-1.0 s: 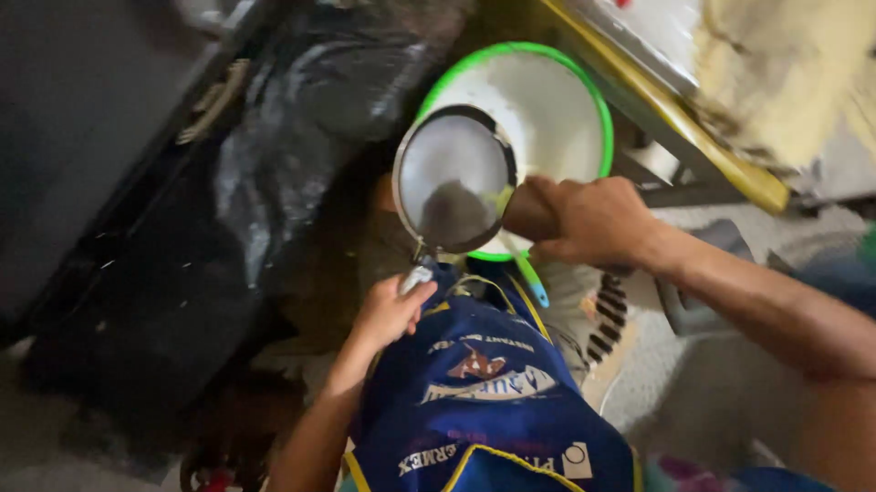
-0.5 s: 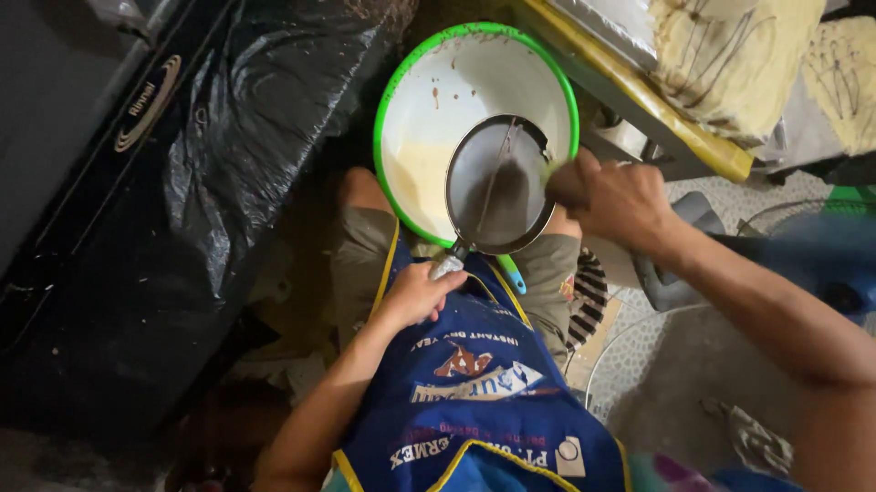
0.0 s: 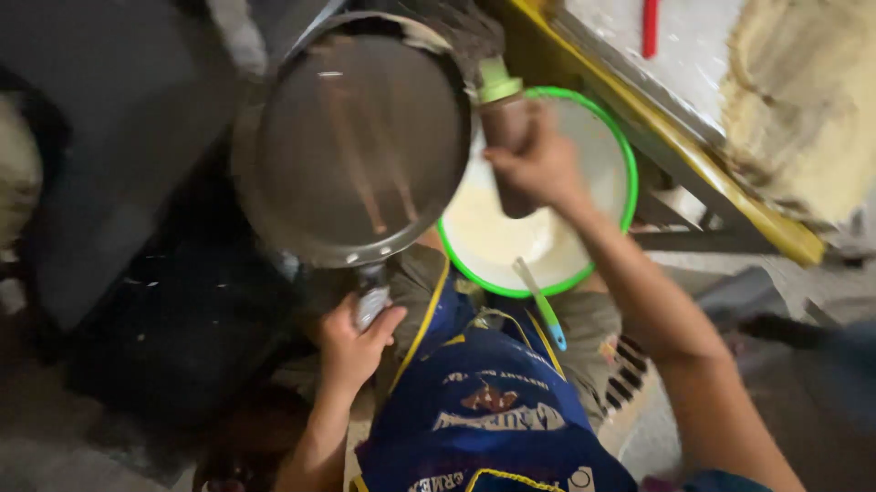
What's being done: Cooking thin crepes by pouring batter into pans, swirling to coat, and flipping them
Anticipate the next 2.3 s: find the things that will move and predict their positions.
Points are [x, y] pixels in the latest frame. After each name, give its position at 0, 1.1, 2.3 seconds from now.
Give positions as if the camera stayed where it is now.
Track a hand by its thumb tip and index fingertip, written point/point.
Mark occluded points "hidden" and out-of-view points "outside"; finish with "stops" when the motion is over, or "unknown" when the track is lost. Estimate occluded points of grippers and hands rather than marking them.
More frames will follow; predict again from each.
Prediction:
small dark frying pan: [359, 142] [516, 187] [522, 182]
chocolate sauce squeeze bottle with green cap: [508, 139] [348, 143] [348, 143]
ladle with green and blue handle: [537, 295] [537, 295] [606, 239]
left hand: [401, 310]/[387, 313] [482, 320]/[454, 326] [478, 238]/[467, 257]
right hand: [483, 160]/[519, 116] [636, 245]/[628, 250] [647, 305]/[652, 270]

